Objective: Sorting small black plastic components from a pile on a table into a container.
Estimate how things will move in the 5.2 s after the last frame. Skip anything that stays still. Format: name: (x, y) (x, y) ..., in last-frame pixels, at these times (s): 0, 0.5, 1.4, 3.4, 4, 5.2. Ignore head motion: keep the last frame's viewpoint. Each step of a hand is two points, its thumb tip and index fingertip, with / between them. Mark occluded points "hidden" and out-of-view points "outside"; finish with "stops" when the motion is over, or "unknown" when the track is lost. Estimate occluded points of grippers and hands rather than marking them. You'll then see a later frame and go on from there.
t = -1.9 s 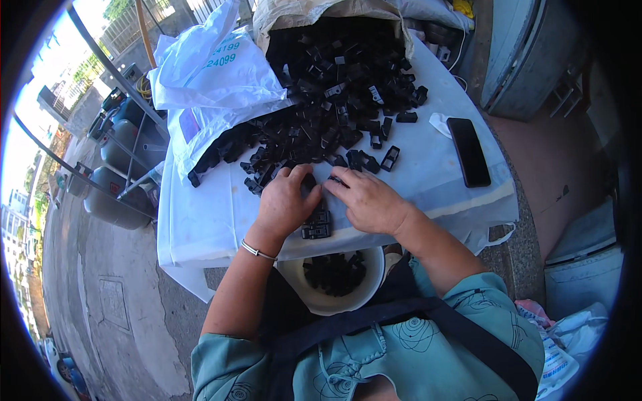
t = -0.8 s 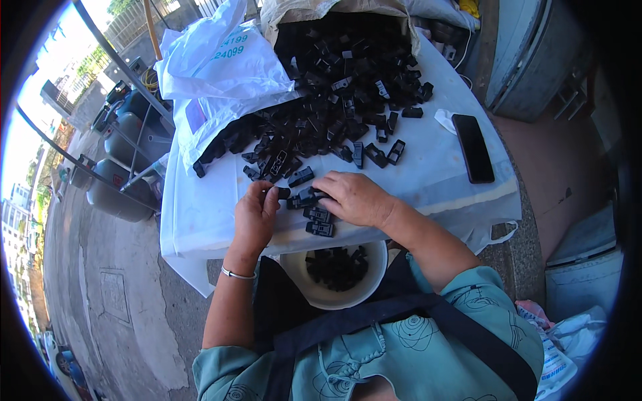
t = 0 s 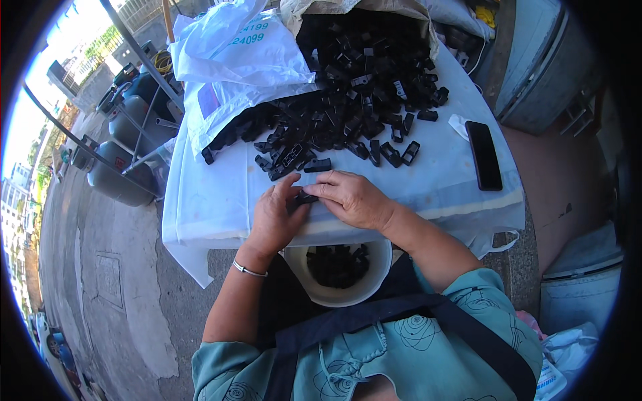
black plastic buckle: (301, 200) (306, 197) (340, 208) stops
black plastic buckle: hidden hidden (312, 189) (326, 179) (347, 206) (347, 206)
left hand: (303, 206)/(297, 175) (284, 190)/(276, 169) (307, 203)/(313, 181) (318, 196)/(312, 168) (315, 183)/(316, 165) (310, 163)/(312, 151)
right hand: (325, 196)/(309, 184) (319, 198)/(309, 192) (334, 185)/(327, 166) (334, 190)/(320, 174) (356, 162)/(343, 152) (345, 150)/(343, 125)

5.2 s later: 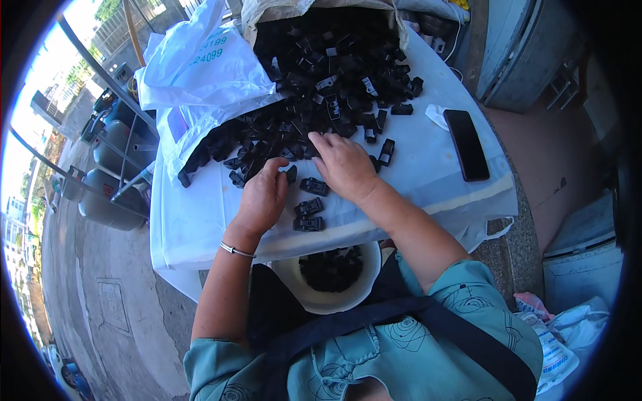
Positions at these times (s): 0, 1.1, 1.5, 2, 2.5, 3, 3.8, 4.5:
black plastic buckle: (290, 174) (296, 192) (297, 195) (308, 231) stops
black plastic buckle: hidden hidden hidden (279, 170) (299, 188) (299, 187) (327, 217) (327, 217)
black plastic buckle: hidden hidden hidden hidden hidden hidden (300, 181) (310, 192)
left hand: (283, 175)/(283, 163) (290, 203)/(287, 168) (294, 208)/(291, 173) (283, 177)/(276, 159) (288, 199)/(292, 176) (308, 198)/(300, 166) (295, 186)/(295, 170) (308, 202)/(306, 177)
right hand: (317, 158)/(312, 132) (324, 186)/(315, 173) (308, 202)/(299, 192) (335, 170)/(332, 154) (351, 179)/(337, 168) (318, 193)/(307, 182) (356, 160)/(354, 144) (334, 179)/(328, 166)

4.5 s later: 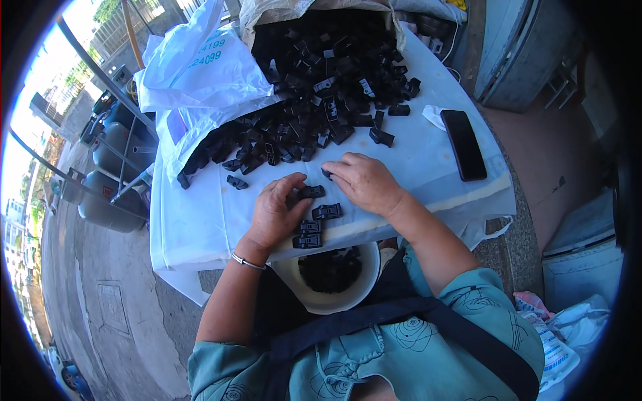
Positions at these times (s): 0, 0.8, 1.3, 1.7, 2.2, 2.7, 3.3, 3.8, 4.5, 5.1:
black plastic buckle: (309, 192) (309, 194) (329, 195) stops
black plastic buckle: hidden hidden (305, 173) (308, 183) (304, 182) (308, 181) (310, 219) stops
black plastic buckle: hidden hidden hidden hidden hidden hidden (285, 175) (288, 179) (305, 186) (311, 194)
left hand: (307, 203)/(305, 178) (301, 196)/(301, 170) (309, 180)/(299, 169) (300, 183)/(309, 165) (305, 192)/(299, 160) (300, 191)/(293, 162) (282, 185)/(275, 170) (286, 191)/(280, 167) (300, 201)/(295, 170) (299, 173)/(304, 155)
right hand: (333, 180)/(327, 168) (318, 204)/(310, 191) (364, 146)/(363, 132) (343, 174)/(333, 158) (323, 189)/(310, 180) (321, 187)/(311, 180) (333, 169)/(319, 160) (330, 187)/(323, 174) (321, 188)/(308, 176) (321, 164)/(318, 153)

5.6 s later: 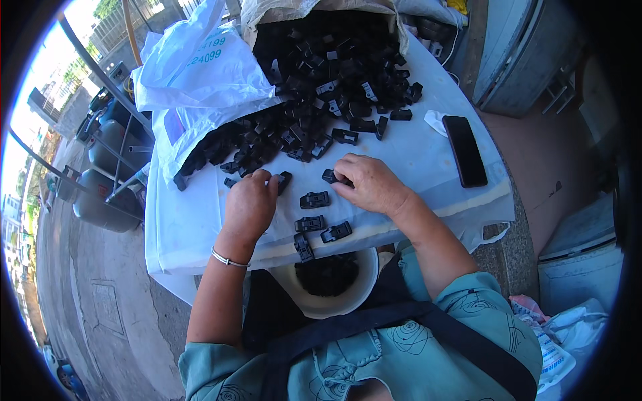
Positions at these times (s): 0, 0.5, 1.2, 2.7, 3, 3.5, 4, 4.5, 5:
black plastic buckle: (282, 182) (284, 183) hidden (321, 226) stops
black plastic buckle: hidden hidden hidden (318, 182) (303, 198) (303, 196) (303, 210) hidden hidden
black plastic clip: hidden hidden hidden (398, 174) (351, 176) (313, 196) hidden hidden hidden
black plastic buckle: hidden hidden hidden hidden hidden hidden (290, 165) (295, 208) (293, 212)
black plastic clip: hidden hidden hidden hidden hidden (323, 162) (323, 162) (324, 189) (311, 194)
left hand: (268, 186)/(267, 177) (290, 189)/(289, 174) (306, 199)/(307, 187) (318, 187)/(319, 165) (298, 204)/(301, 179) (302, 208)/(299, 173) (284, 173)/(285, 153) (285, 210)/(298, 193) (286, 217)/(288, 196)
right hand: (337, 186)/(340, 177) (323, 178)/(314, 157) (337, 117)/(339, 105) (398, 167)/(385, 150) (357, 186)/(349, 163) (318, 202)/(304, 185) (317, 219)/(305, 200) (332, 187)/(325, 169) (316, 199)/(306, 184)

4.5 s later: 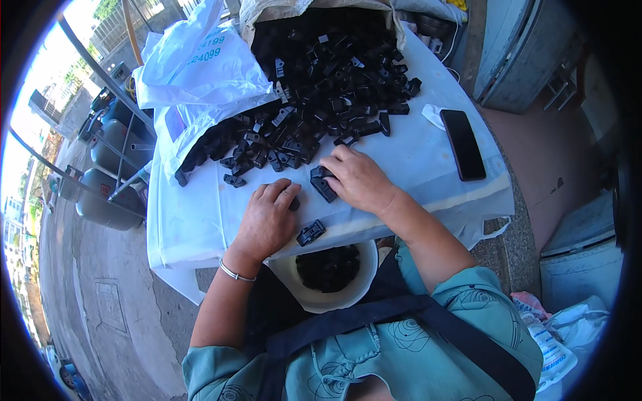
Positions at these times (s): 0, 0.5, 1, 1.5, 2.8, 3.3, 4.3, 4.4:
black plastic buckle: (294, 203) (292, 207) (287, 208) (310, 236) (310, 236) (310, 236) hidden hidden
black plastic clip: (323, 183) (310, 188) hidden hidden hidden hidden hidden hidden
black plastic buckle: hidden hidden hidden hidden (297, 206) (294, 201) (297, 232) (297, 232)
black plastic buckle: hidden hidden hidden hidden (296, 171) (296, 171) (295, 191) (294, 191)
left hand: (285, 205)/(297, 188) (285, 212)/(287, 191) (284, 210)/(277, 178) (270, 168)/(277, 153) (292, 215)/(293, 198) (295, 214)/(291, 184) (291, 199)/(288, 170) (291, 200)/(289, 171)
right hand: (331, 182)/(324, 165) (315, 193)/(305, 178) (299, 210)/(288, 204) (307, 160)/(296, 148) (362, 206)/(331, 189) (305, 212)/(294, 203) (321, 184)/(312, 173) (318, 187)/(306, 175)

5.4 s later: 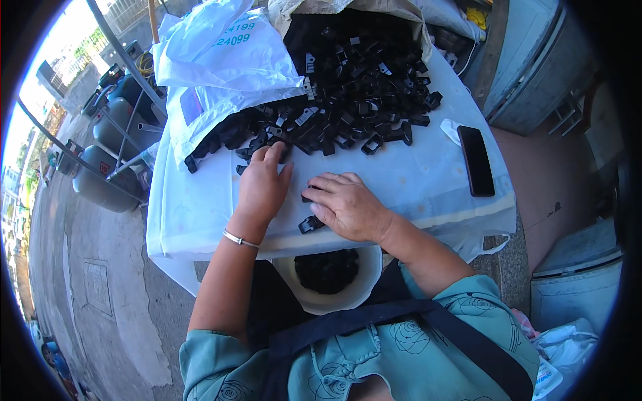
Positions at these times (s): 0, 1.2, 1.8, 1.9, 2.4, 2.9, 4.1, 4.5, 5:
black plastic buckle: (307, 196) (330, 212) stops
black plastic buckle: (282, 155) (313, 188) (311, 191) (313, 195) (320, 215) stops
black plastic buckle: hidden hidden hidden hidden (303, 170) (306, 168) (313, 183) (325, 190) (325, 190)
black plastic buckle: hidden hidden hidden hidden hidden hidden hidden (315, 142) (310, 175)
left hand: (288, 164)/(281, 143) (307, 199)/(311, 176) (295, 187)/(306, 166) (295, 173)/(307, 155) (300, 180)/(301, 166) (300, 177)/(302, 158) (305, 187)/(309, 154) (300, 147)/(310, 134) (299, 173)/(298, 161)
right hand: (317, 206)/(305, 189) (355, 173)/(350, 160) (321, 201)/(312, 185) (320, 202)/(310, 187) (341, 168)/(325, 160) (340, 184)/(331, 167) (323, 188)/(314, 181) (347, 150)/(342, 135) (351, 161)/(357, 156)

